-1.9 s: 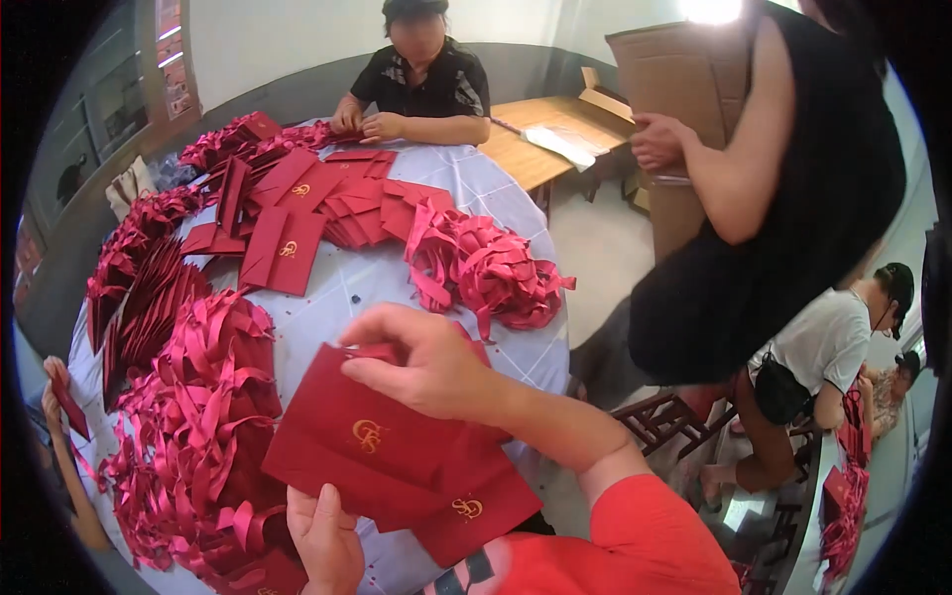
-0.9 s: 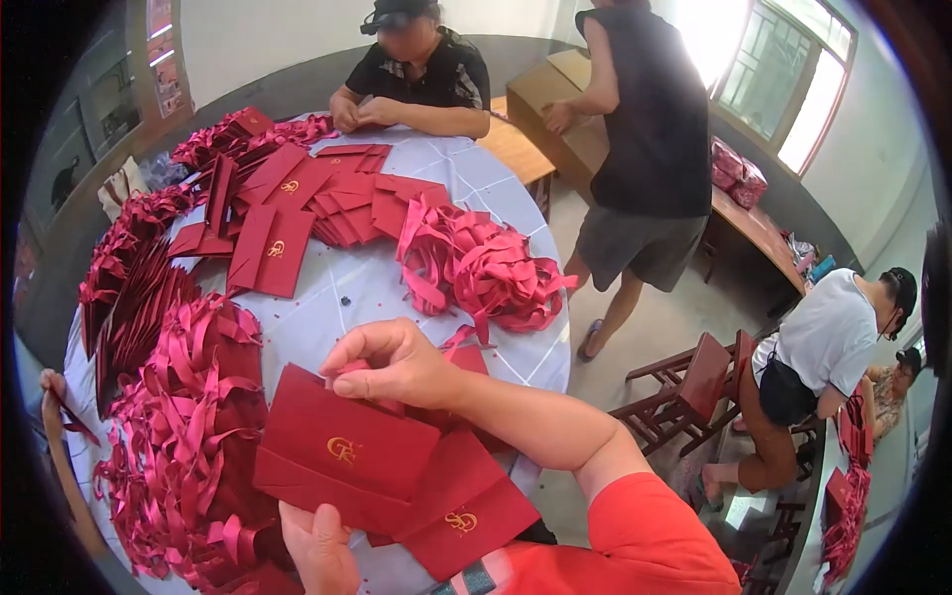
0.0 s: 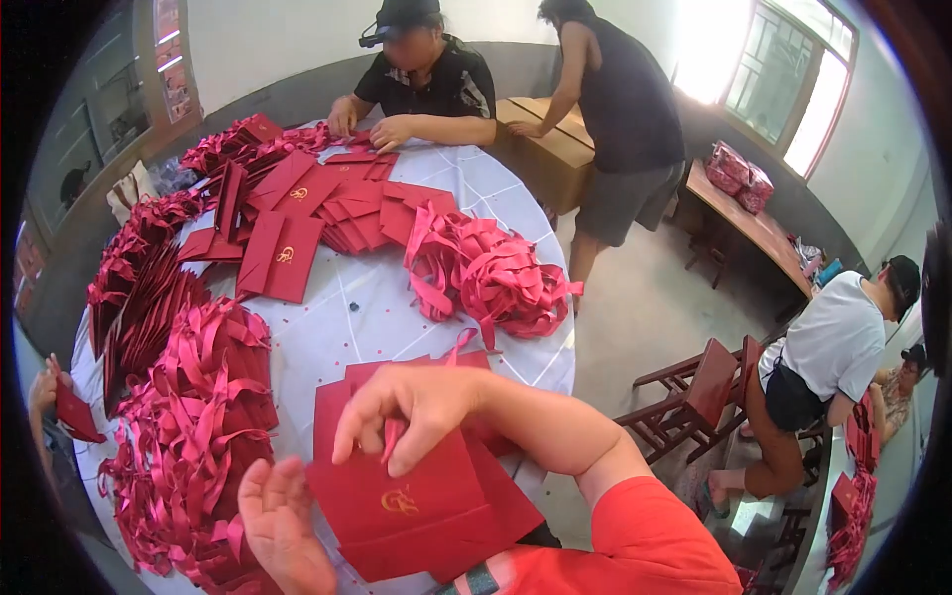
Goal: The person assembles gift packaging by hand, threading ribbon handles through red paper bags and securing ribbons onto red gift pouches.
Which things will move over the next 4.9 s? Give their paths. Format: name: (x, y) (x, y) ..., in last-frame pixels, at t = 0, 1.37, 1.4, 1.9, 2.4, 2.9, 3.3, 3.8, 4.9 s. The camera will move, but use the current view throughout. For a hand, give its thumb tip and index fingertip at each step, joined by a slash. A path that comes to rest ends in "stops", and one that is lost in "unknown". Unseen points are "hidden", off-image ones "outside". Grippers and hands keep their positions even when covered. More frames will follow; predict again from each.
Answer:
red paper bag with gold logo: (402, 506) (418, 539) (416, 539) (409, 554) (403, 548) (397, 556) (398, 558) (403, 559) (405, 564)
pink satin ribbon: (393, 437) (425, 374) (425, 373) (371, 407) (437, 423) (444, 433) (430, 414) stops
left hand: (270, 501)/(259, 461) (379, 518)/(357, 515) (380, 518)/(357, 515) (378, 527)/(359, 520) (369, 502)/(361, 503) (373, 520)/(386, 513) (377, 531)/(387, 516) (388, 536)/(395, 516) (396, 546)/(400, 527)
right hand: (401, 479)/(342, 460) (340, 465)/(345, 455) (339, 461)/(341, 452) (338, 429)/(320, 407) (430, 512)/(418, 507) (428, 517)/(418, 511) (402, 492)/(394, 487) (400, 501)/(392, 492) (404, 506)/(397, 498)

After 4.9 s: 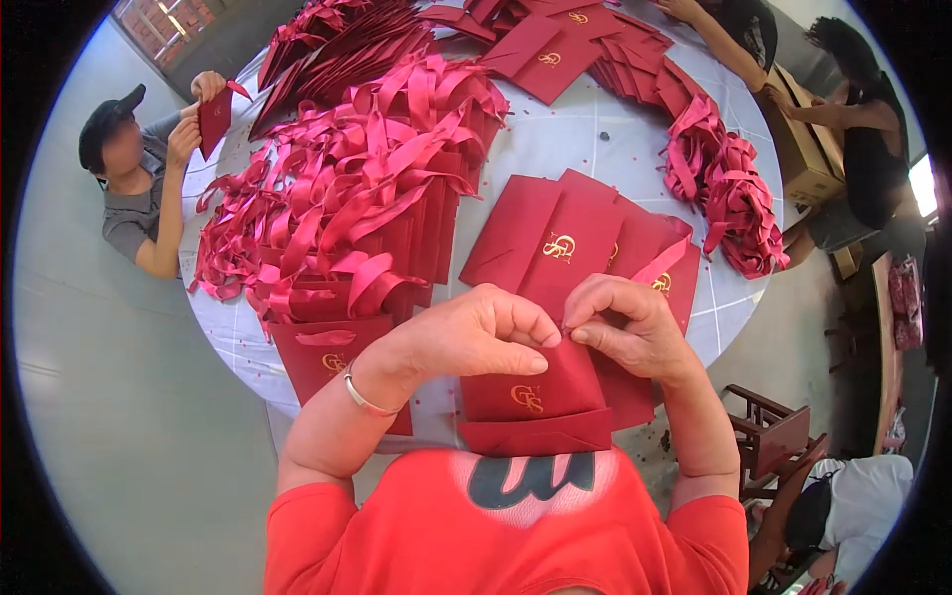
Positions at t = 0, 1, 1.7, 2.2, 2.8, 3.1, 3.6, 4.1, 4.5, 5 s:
red paper bag with gold logo: (531, 394) (531, 387) (534, 390) (534, 403) (566, 408) (568, 414) (573, 417) (565, 403) (569, 385) (562, 390)
pink satin ribbon: (660, 263) (664, 267) (653, 293) (667, 311) (690, 295) (613, 371) (593, 389) (613, 388) (592, 359) (675, 380)
left hand: (541, 371)/(555, 354) (551, 355)/(545, 345) (550, 358)/(548, 335) (540, 359)/(549, 332) (540, 358)/(537, 345) (542, 387)/(536, 371) (565, 387)/(556, 371) (561, 367)/(555, 342) (545, 347)/(542, 330) (545, 342)/(541, 323)
right hand: (572, 336)/(574, 325) (597, 346)/(604, 337) (576, 367)/(577, 357) (566, 364)/(569, 358) (563, 334)/(566, 326) (547, 362)/(522, 346) (561, 330)/(555, 316) (589, 283)/(601, 262) (627, 379)/(633, 363) (759, 463)/(764, 402)

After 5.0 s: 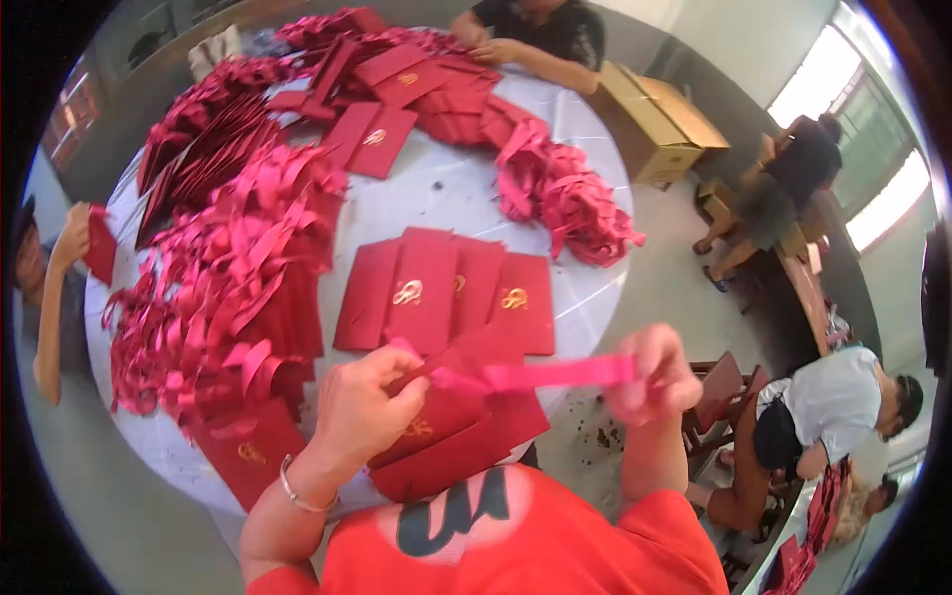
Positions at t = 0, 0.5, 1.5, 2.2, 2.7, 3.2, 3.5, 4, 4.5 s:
red paper bag with gold logo: (454, 416) (443, 422) (451, 431) (452, 429) (446, 425) (438, 430) (431, 438) (431, 445) (452, 440)
pink satin ribbon: (543, 373) (478, 385) (458, 357) (443, 350) (441, 348) (439, 342) (439, 342) (442, 338) (467, 416)
left hand: (424, 379)/(416, 364) (405, 387)/(412, 352) (403, 403)/(406, 399) (423, 400)/(428, 401) (425, 399)/(413, 388) (423, 406)/(416, 384) (422, 407)/(416, 384) stops
right hand: (661, 415)/(637, 362) (523, 353)/(520, 348) (489, 350)/(481, 349) (474, 342)/(473, 332) (482, 364)/(471, 351) (448, 390)/(438, 379) (443, 402)/(437, 394) (435, 402)/(434, 393) (429, 372)/(424, 364)

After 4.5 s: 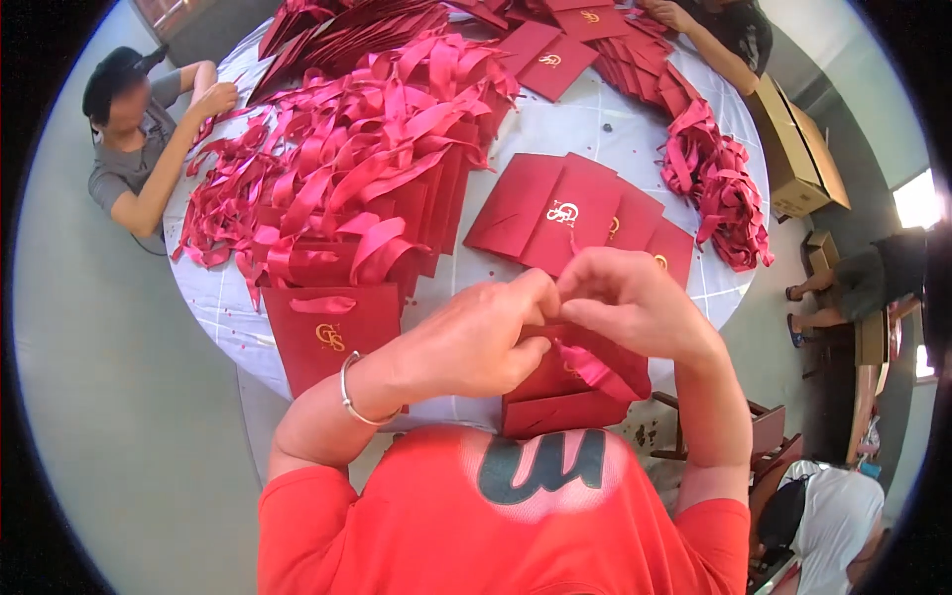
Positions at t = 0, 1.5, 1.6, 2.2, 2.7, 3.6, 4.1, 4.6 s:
red paper bag with gold logo: (562, 387) (582, 378) (582, 378) (581, 383) (576, 384) (520, 378) (519, 368) (574, 384)
pink satin ribbon: (589, 367) (592, 361) (591, 361) (587, 360) (582, 315) (494, 338) (507, 332) (578, 309)
left hand: (536, 341)/(545, 312) (546, 358)/(553, 337) (548, 358)/(554, 336) (540, 352)/(549, 333) (533, 351)/(541, 330) (487, 334)/(499, 308) (492, 330)/(504, 298) (545, 358)/(552, 327)
right hand: (568, 309)/(563, 299) (557, 250)/(561, 236) (555, 250)/(561, 235) (557, 271)/(560, 250) (581, 243)/(586, 249) (509, 267)/(509, 248) (519, 261)/(521, 245) (574, 245)/(568, 238)

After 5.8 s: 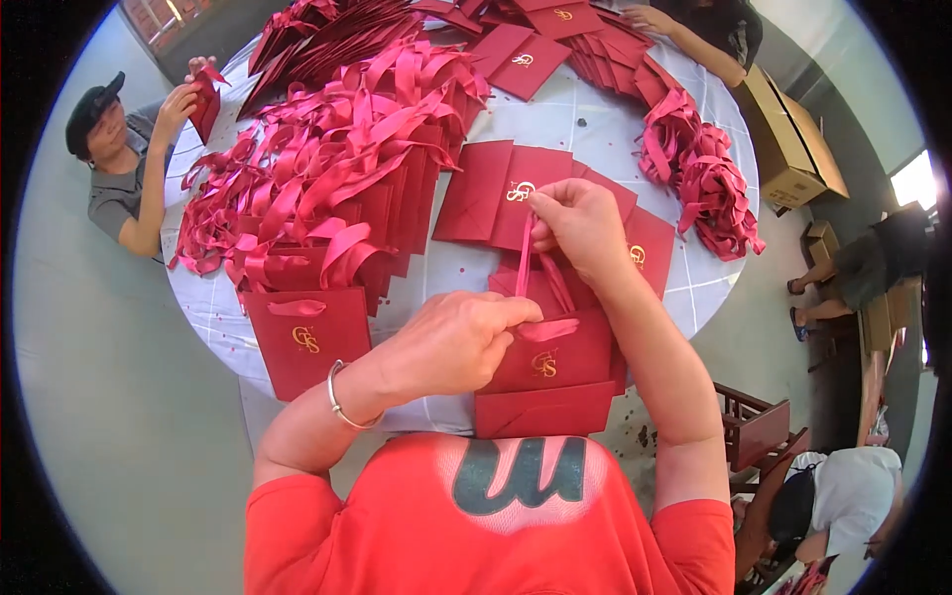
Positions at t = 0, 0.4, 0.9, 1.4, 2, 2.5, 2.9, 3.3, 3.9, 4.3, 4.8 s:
red paper bag with gold logo: (544, 372) (542, 367) (548, 366) (548, 371) (548, 368) (573, 308) (605, 248) (546, 325) (517, 354) stops
pink satin ribbon: (538, 289) (540, 275) (540, 268) (543, 266) (550, 269) (536, 231) (563, 149) (532, 221) (510, 235) stops
left hand: (505, 338)/(531, 316) (500, 331)/(521, 307) (504, 333)/(524, 305) (511, 337)/(534, 315) (507, 334)/(527, 313) (501, 289)/(512, 257) (476, 240)/(483, 244) (499, 277)/(492, 256) (510, 316)/(515, 287) stops
right hand: (528, 192)/(531, 200) (536, 192)/(538, 198) (625, 260)/(625, 261) (555, 261)/(572, 260) (575, 252)/(587, 247) (632, 337)/(639, 306) (644, 309)/(638, 278) (520, 399)/(497, 371) (701, 240)/(697, 228) (693, 228)/(680, 207) (702, 167)/(697, 143)

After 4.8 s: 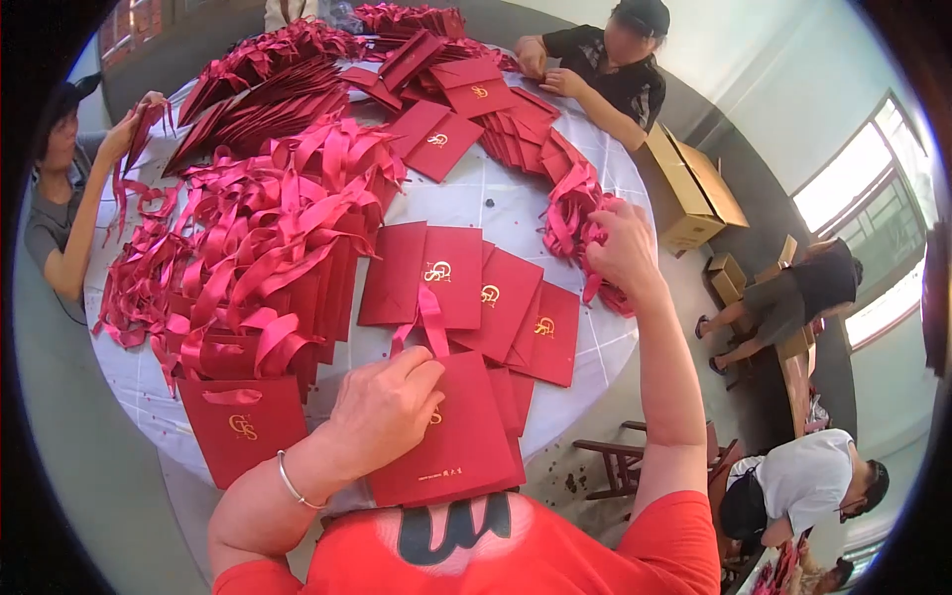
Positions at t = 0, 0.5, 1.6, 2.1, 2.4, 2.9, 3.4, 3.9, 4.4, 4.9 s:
red paper bag with gold logo: (449, 431) (447, 432) (428, 447) (433, 430) (432, 436) (417, 444) stops
pink satin ribbon: (598, 231) (577, 173) (479, 401) (505, 397) (511, 367) (521, 374) (523, 374) (473, 403) (453, 399) (509, 417)
left hand: (434, 398)/(436, 375) (440, 390)/(441, 366) (456, 376)/(447, 373) (435, 369)/(433, 349) (438, 378)/(439, 353) (425, 389)/(431, 361) (433, 400)/(441, 393) (427, 393)/(438, 391) (423, 392)/(434, 390) (423, 407)/(439, 402)
right hand: (605, 237)/(600, 215) (611, 168)/(608, 160) (477, 359)/(467, 346) (496, 331)/(485, 324) (487, 420)/(479, 403) (478, 438)/(462, 417) (465, 439)/(466, 428) (473, 404)/(477, 393) (460, 399)/(460, 387) (466, 398)/(465, 384)

